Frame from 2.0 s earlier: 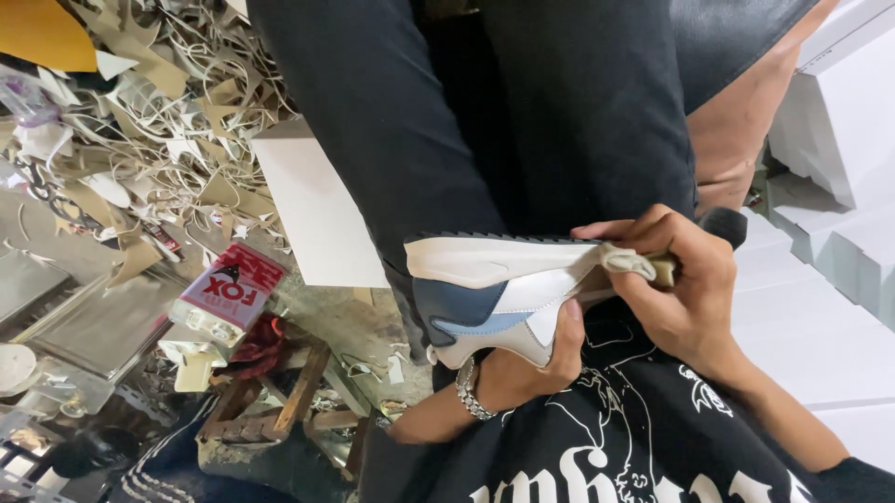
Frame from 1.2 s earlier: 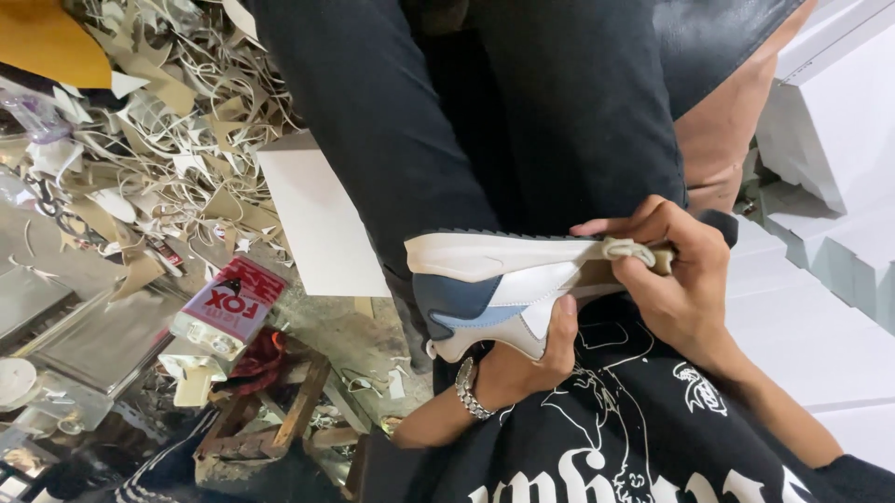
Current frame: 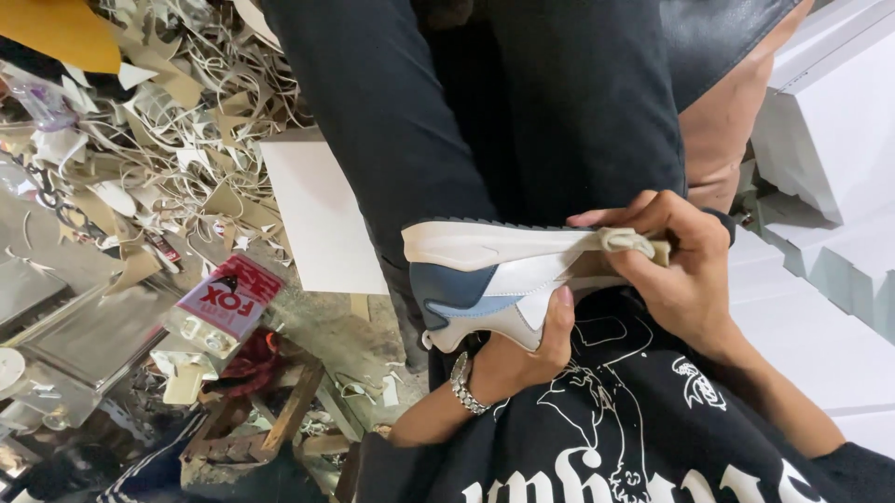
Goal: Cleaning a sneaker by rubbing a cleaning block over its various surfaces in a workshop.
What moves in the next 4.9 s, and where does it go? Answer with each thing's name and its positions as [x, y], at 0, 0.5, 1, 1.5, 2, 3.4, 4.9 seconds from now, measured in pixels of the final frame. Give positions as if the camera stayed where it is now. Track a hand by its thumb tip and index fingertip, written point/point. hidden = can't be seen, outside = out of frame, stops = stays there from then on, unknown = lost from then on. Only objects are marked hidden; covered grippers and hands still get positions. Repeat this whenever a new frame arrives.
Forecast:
white, blue and beige sneaker: [531, 274] [534, 276] [538, 276] [517, 264] [516, 253] [521, 238] [511, 243]
folded beige rubber cleaning block: [633, 246] [618, 258] [650, 241] [707, 197] [599, 247] [585, 242] [533, 251]
left hand: [569, 307]/[567, 287] [574, 313]/[574, 288] [572, 310]/[576, 288] [530, 294]/[500, 322] [544, 283]/[537, 303] [549, 270]/[539, 295] [526, 264]/[538, 279]
right hand: [604, 242]/[633, 257] [597, 251]/[618, 261] [616, 237]/[650, 252] [688, 213]/[696, 201] [577, 253]/[602, 245] [578, 238]/[584, 235] [534, 247]/[523, 241]

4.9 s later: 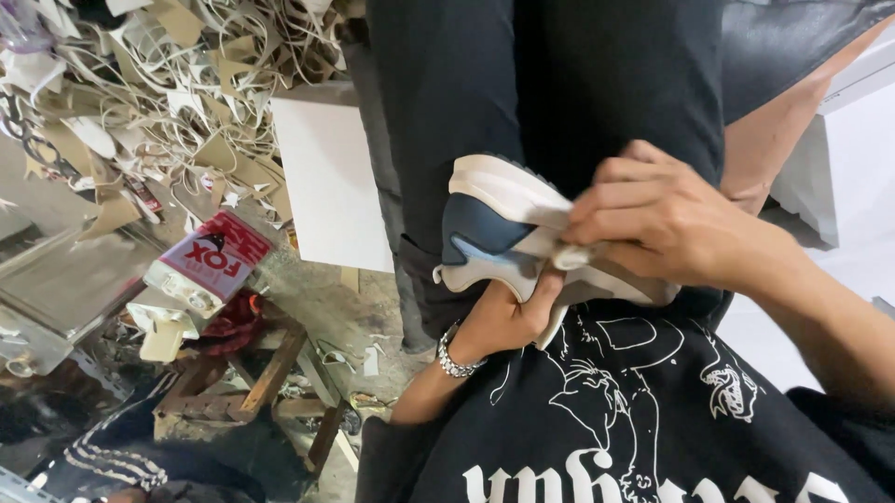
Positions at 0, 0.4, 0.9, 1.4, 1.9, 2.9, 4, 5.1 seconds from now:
white, blue and beige sneaker: [545, 242] [542, 257] [547, 245] [553, 262] [554, 270] [549, 225] [561, 179] [568, 164]
folded beige rubber cleaning block: [576, 256] [703, 265] [587, 248] [646, 163] [526, 192] [545, 117] [591, 177] [586, 86]
left hand: [559, 266]/[567, 281] [549, 273]/[543, 302] [556, 271]/[563, 277] [545, 302]/[525, 303] [527, 275]/[539, 253] [536, 231]/[530, 255] [523, 207]/[554, 182] [552, 166]/[562, 150]
right hand: [578, 252]/[567, 244] [683, 277]/[677, 259] [599, 233]/[601, 240] [612, 188]/[634, 173] [520, 206]/[534, 192] [521, 136]/[550, 137] [580, 157]/[593, 169] [577, 96]/[587, 100]

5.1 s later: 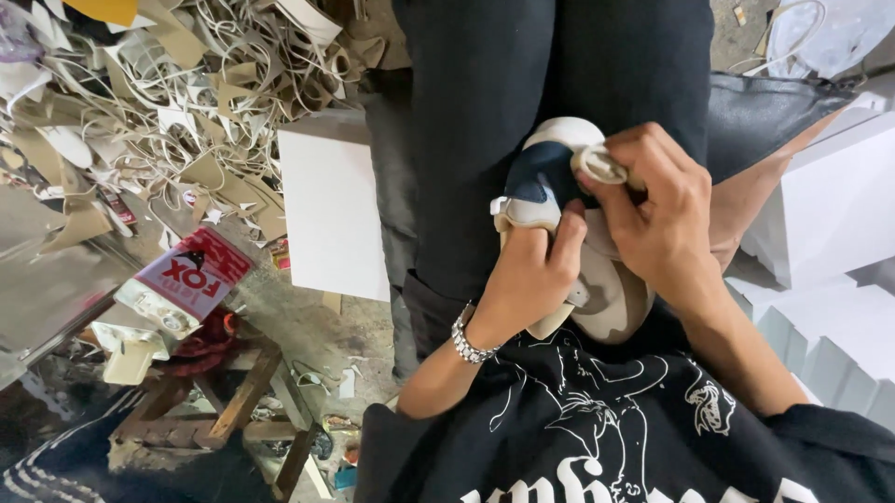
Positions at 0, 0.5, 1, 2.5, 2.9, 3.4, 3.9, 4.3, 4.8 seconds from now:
white, blue and beige sneaker: [579, 226] [584, 242] [584, 238] [580, 243] [579, 244] [579, 243] [650, 243] [639, 235] [642, 227]
folded beige rubber cleaning block: [604, 168] [677, 170] [630, 188] [627, 198] [630, 203] [625, 201] [759, 250] [712, 215] [716, 205]
left hand: [565, 227]/[574, 214] [563, 254]/[581, 226] [593, 249]/[591, 234] [582, 237]/[586, 221] [578, 242]/[584, 221] [575, 239]/[580, 222] [665, 237]/[653, 254] [664, 229]/[653, 230] [675, 218]/[651, 260]
right hand: [596, 175]/[605, 179] [642, 167]/[668, 166] [593, 192]/[624, 203] [596, 200]/[621, 209] [594, 207]/[620, 214] [595, 202]/[618, 210] [753, 255]/[756, 240] [678, 213]/[708, 215] [676, 207]/[707, 213]

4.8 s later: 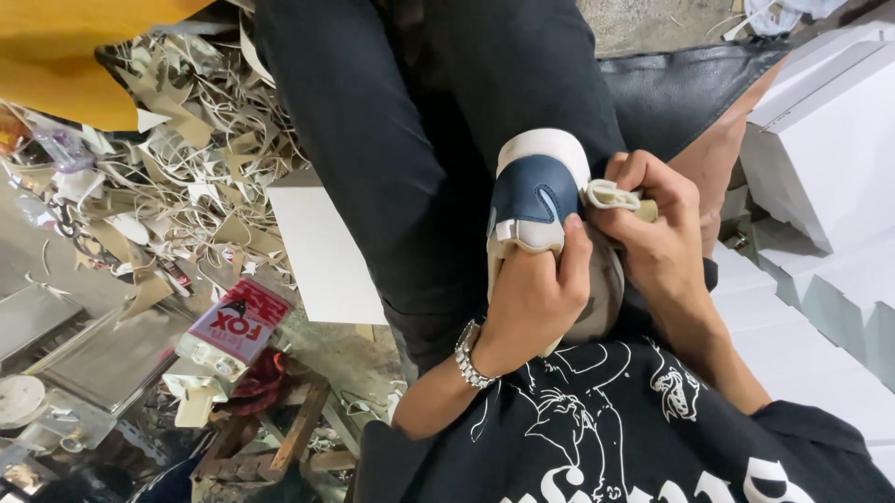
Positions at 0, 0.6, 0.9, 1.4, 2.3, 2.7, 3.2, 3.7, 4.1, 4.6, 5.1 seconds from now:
white, blue and beige sneaker: [555, 232] [553, 236] [551, 239] [547, 258] [551, 267] [555, 261] [543, 252] [548, 250] [560, 257] stops
folded beige rubber cleaning block: [620, 200] [615, 199] [612, 201] [676, 241] [629, 262] [606, 265] [586, 238] [604, 195] [641, 272] [617, 249] [585, 244]
left hand: [579, 219]/[574, 261] [579, 215]/[574, 260] [576, 219]/[569, 264] [544, 244]/[531, 275] [545, 281]/[529, 304] [556, 261]/[552, 255] [536, 238]/[541, 201] [532, 241]/[539, 205] [579, 272]/[573, 265] [583, 262]/[572, 255] [509, 252]/[540, 218]
right hand: [583, 207]/[613, 209] [580, 200]/[605, 203] [577, 204]/[601, 206] [652, 250]/[677, 244] [597, 255]/[628, 256] [585, 246]/[612, 259] [559, 250]/[581, 234] [588, 199]/[606, 199] [616, 269]/[634, 268] [596, 239]/[615, 245] [558, 241]/[584, 238]

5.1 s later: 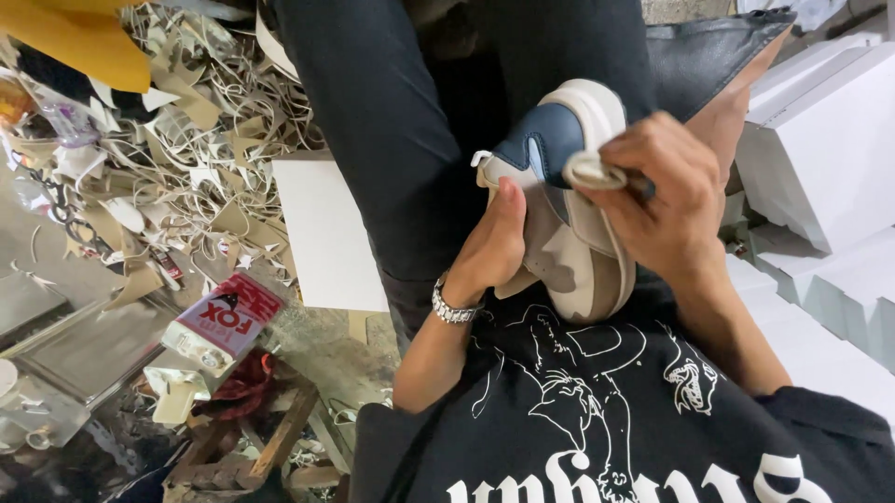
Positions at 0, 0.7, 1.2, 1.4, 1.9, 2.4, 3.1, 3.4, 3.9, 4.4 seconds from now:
white, blue and beige sneaker: [565, 204] [560, 208] [565, 207] [586, 203] [548, 223] [509, 141] [492, 135] stops
folded beige rubber cleaning block: [601, 173] [576, 283] [552, 256] [539, 209] [750, 211] [629, 132] [571, 187] [545, 181] [502, 180] [505, 189]
left hand: [522, 194]/[551, 172] [470, 191]/[554, 166] [486, 195]/[540, 174] [523, 211]/[595, 182] [601, 299]/[588, 286] [531, 181]/[493, 153] [529, 218]/[499, 171] [507, 197]/[497, 179] [456, 174]/[420, 180] [489, 219]/[462, 175]
right hand: [574, 170]/[600, 168] [587, 270]/[595, 274] [567, 238]/[566, 249] [559, 221]/[554, 235] [765, 227]/[762, 196] [653, 122]/[665, 75] [598, 210]/[599, 180] [579, 191]/[584, 132] [553, 146]/[562, 168] [534, 192]/[524, 151]

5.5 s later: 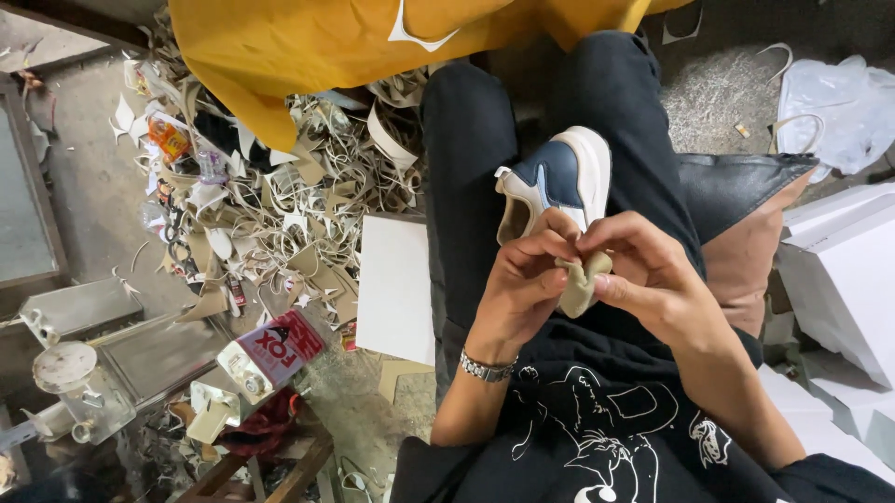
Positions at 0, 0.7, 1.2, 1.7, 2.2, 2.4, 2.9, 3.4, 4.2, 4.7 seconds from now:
white, blue and beige sneaker: [562, 210] [561, 215] [572, 204] [592, 237] [585, 236] [602, 234] [613, 209] [621, 205] stops
folded beige rubber cleaning block: [582, 281] [631, 226] [715, 223] [673, 261] [617, 280] [640, 282] [685, 238] [695, 230] stops
left hand: [574, 272]/[576, 265] [539, 178]/[526, 186] [614, 262]/[595, 297] [614, 305]/[615, 281] [614, 297]/[622, 288] [611, 295]/[612, 297] [644, 236]/[631, 270] [655, 238]/[660, 238] [650, 239]/[661, 236] [658, 231]/[660, 251]
right hand: [588, 284]/[576, 257] [644, 227]/[623, 204] [712, 225]/[705, 195] [664, 254]/[658, 249] [606, 268]/[606, 262] [609, 272]/[617, 255] [665, 224]/[673, 221] [668, 220]/[673, 215] stops

